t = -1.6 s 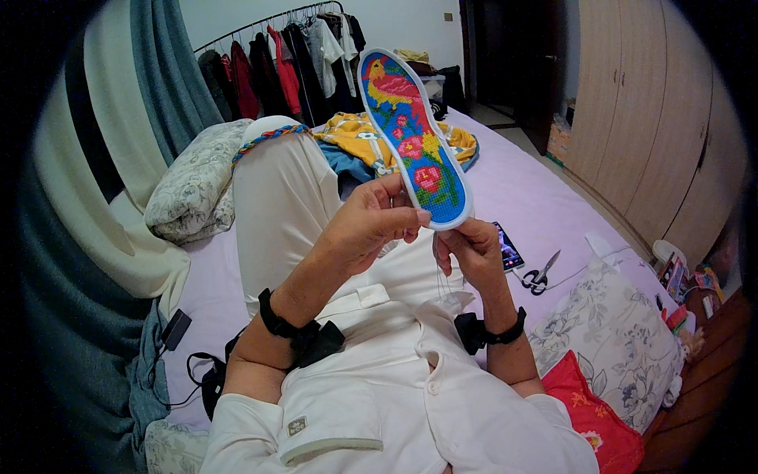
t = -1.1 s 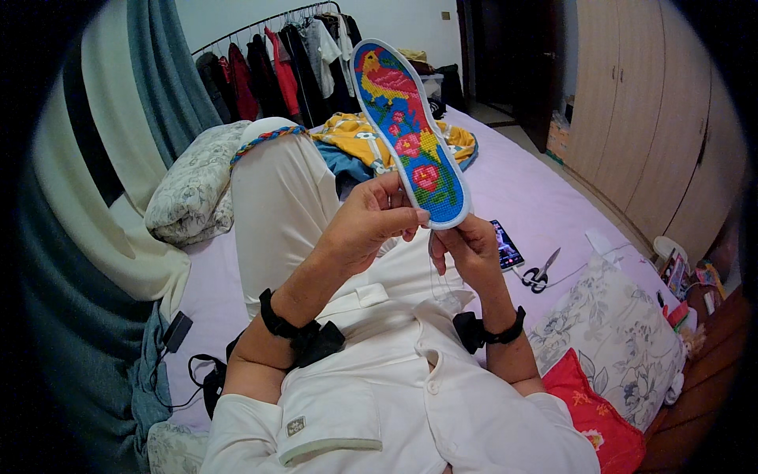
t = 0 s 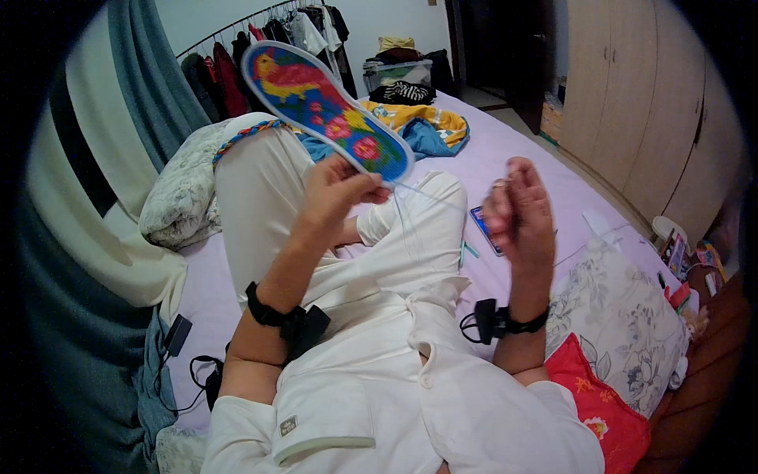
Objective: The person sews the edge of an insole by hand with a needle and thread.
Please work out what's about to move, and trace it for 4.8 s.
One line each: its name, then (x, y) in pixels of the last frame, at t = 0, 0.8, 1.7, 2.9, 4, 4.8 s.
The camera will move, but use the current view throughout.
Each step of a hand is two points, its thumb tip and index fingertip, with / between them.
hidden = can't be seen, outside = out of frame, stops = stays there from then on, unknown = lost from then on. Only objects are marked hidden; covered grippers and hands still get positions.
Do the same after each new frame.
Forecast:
blue embroidered insole: (330, 114) (349, 118) (372, 117) (385, 112) (338, 106) (362, 121)
sewing needle with thread: (486, 210) (491, 179) (423, 217) (427, 220) (471, 206) (439, 206)
left hand: (377, 178)/(381, 165) (390, 189)/(391, 172) (410, 204)/(415, 189) (425, 214)/(424, 205) (376, 173)/(385, 164) (402, 201)/(407, 181)
right hand: (523, 178)/(509, 170) (502, 191)/(494, 178) (445, 232)/(440, 218) (430, 240)/(439, 237) (508, 170)/(495, 171) (440, 198)/(433, 194)

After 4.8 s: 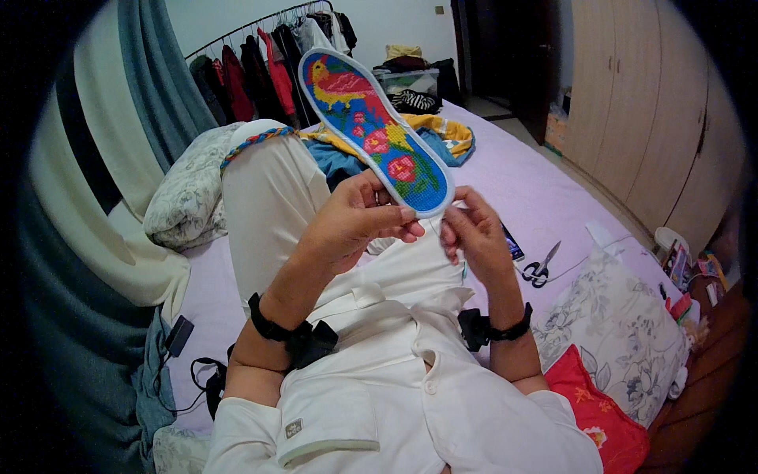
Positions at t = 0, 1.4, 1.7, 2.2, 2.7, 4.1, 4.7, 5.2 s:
blue embroidered insole: (374, 132) (399, 140) (397, 136) (385, 127) (292, 106) (398, 136) (403, 133) (408, 129)
sewing needle with thread: (447, 217) (434, 239) (433, 237) (433, 215) (550, 219) (437, 225) (440, 227) (429, 226)
left hand: (412, 211)/(417, 192) (426, 223)/(430, 200) (426, 221)/(431, 201) (427, 216)/(429, 195) (353, 164)/(351, 146) (423, 220)/(426, 206) (429, 227)/(432, 208) (425, 221)/(428, 210)
right hand: (448, 209)/(442, 205) (441, 227)/(429, 233) (435, 231)/(424, 226) (445, 229)/(446, 215) (590, 204)/(576, 196) (456, 244)/(454, 229) (455, 243)/(453, 231) (431, 229)/(438, 230)

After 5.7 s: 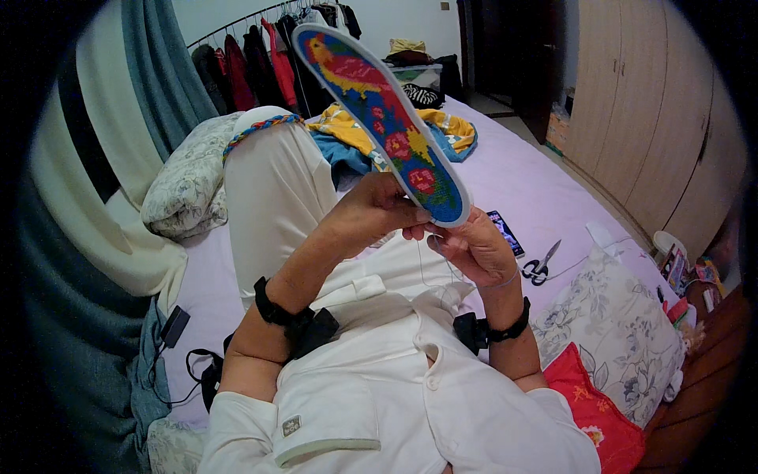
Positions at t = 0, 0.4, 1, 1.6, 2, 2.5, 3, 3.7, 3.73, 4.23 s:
blue embroidered insole: (385, 122) (344, 117) (322, 109) (383, 129) (389, 132) (393, 135) (393, 137) (397, 138) (397, 138) (385, 131)
sewing needle with thread: (430, 231) (527, 202) (575, 197) (433, 228) (431, 229) (431, 229) (432, 229) (429, 230) (429, 230) (426, 208)
left hand: (430, 217)/(435, 208) (390, 180)/(398, 171) (367, 164)/(371, 154) (421, 215)/(422, 198) (422, 214)/(424, 198) (422, 214)/(423, 198) (422, 215)/(424, 196) (424, 214)/(425, 199) stops
right hand: (447, 216)/(429, 208) (557, 183)/(553, 176) (588, 187)/(586, 185) (438, 221)/(426, 220) (436, 222)/(426, 226) (437, 222)/(427, 227) (437, 222)/(427, 227) (433, 224)/(425, 222) (432, 223)/(425, 219) (439, 223)/(438, 208)

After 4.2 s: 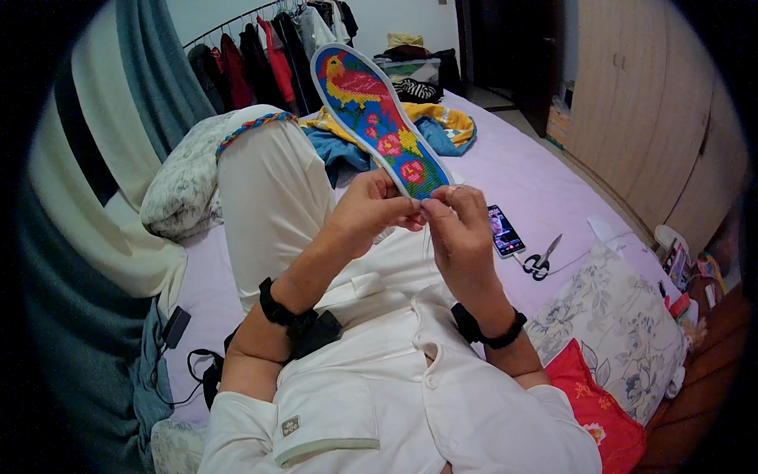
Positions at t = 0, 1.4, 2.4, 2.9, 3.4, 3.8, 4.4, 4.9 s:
blue embroidered insole: (381, 126) (168, 112) (396, 117) (402, 114) (403, 118) (408, 122) (431, 113) (384, 110)
sewing needle with thread: (424, 204) (653, 243) (439, 209) (441, 211) (442, 212) (444, 214) (440, 218) (434, 224)
left hand: (420, 204)/(424, 190) (257, 118)/(256, 106) (424, 200)/(426, 187) (426, 201)/(430, 188) (429, 202)/(433, 189) (436, 206)/(437, 195) (438, 218)/(440, 204) (425, 202)/(431, 191)
right hand: (438, 219)/(437, 204) (674, 244)/(671, 233) (460, 235)/(455, 212) (461, 234)/(457, 213) (466, 227)/(458, 211) (465, 229)/(459, 214) (446, 232)/(449, 229) (451, 210)/(432, 205)

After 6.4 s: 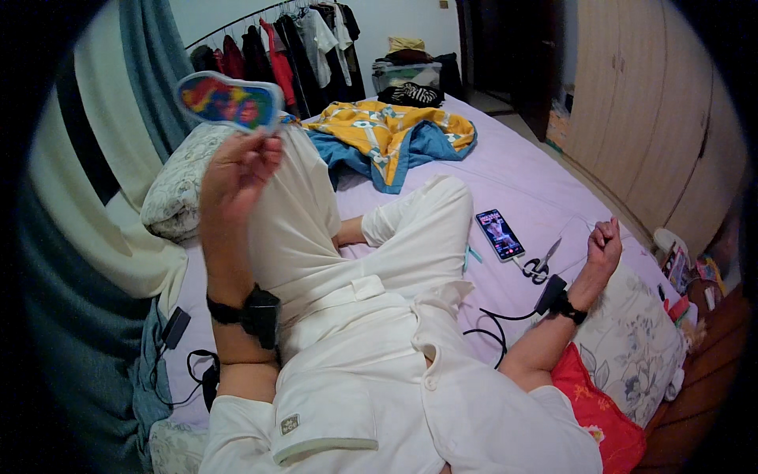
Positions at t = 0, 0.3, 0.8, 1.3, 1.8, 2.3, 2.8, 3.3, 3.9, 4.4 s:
blue embroidered insole: (231, 102) (375, 126) (393, 130) (400, 134) (406, 138) (405, 135) (403, 132) (405, 131) (345, 159) (330, 212)
sewing needle with thread: (596, 228) (501, 188) (429, 232) (430, 234) (432, 237) (432, 235) (434, 234) (436, 233) (415, 253) (408, 285)
left hand: (259, 132)/(269, 129) (402, 199)/(407, 180) (423, 221)/(426, 193) (425, 223)/(426, 192) (425, 223)/(430, 194) (428, 224)/(432, 191) (424, 221)/(430, 192) (424, 221)/(432, 190) (385, 242)/(393, 229) (335, 213)/(382, 267)
right hand: (615, 218)/(611, 218) (517, 182)/(510, 176) (436, 226)/(426, 230) (439, 224)/(427, 232) (439, 224)/(430, 234) (440, 224)/(431, 234) (441, 225)/(430, 229) (442, 225)/(430, 229) (440, 263)/(432, 251) (438, 300)/(427, 281)

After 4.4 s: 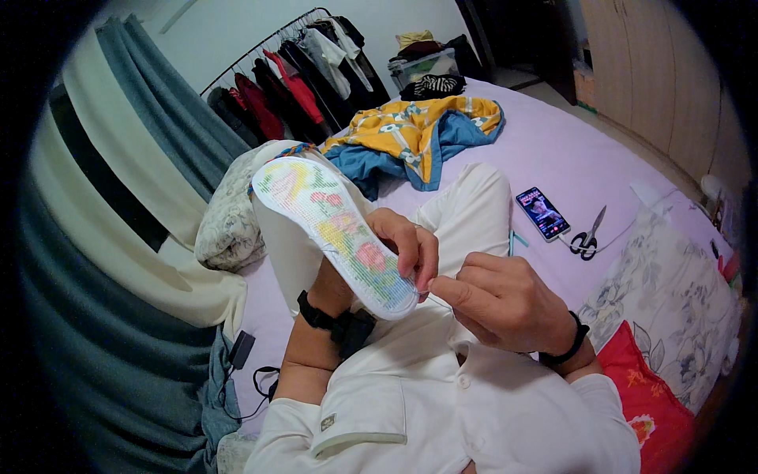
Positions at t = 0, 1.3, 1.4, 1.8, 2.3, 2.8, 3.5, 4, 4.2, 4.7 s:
blue embroidered insole: (336, 235) (340, 230) (346, 206) (427, 136) (428, 126) (411, 115) (288, 102) (407, 121) (419, 125) (422, 127)
sewing needle with thread: (424, 289) (430, 285) (433, 280) (449, 235) (445, 235) (444, 210) (661, 186) (467, 200) stops
left hand: (337, 236)/(398, 276) (373, 256)/(410, 272) (407, 270)/(419, 264) (436, 226)/(449, 194) (436, 218)/(444, 194) (440, 207)/(444, 189) (328, 165)/(328, 153) (436, 203)/(439, 187) (443, 210)/(448, 192) (447, 210)/(450, 191)
right hand: (459, 299)/(439, 284) (464, 294)/(448, 285) (465, 288)/(449, 280) (456, 231)/(448, 220) (450, 224)/(444, 207) (454, 221)/(451, 210) (676, 176)/(678, 170) (493, 218)/(476, 199) (490, 218)/(470, 196) (485, 216)/(468, 193)

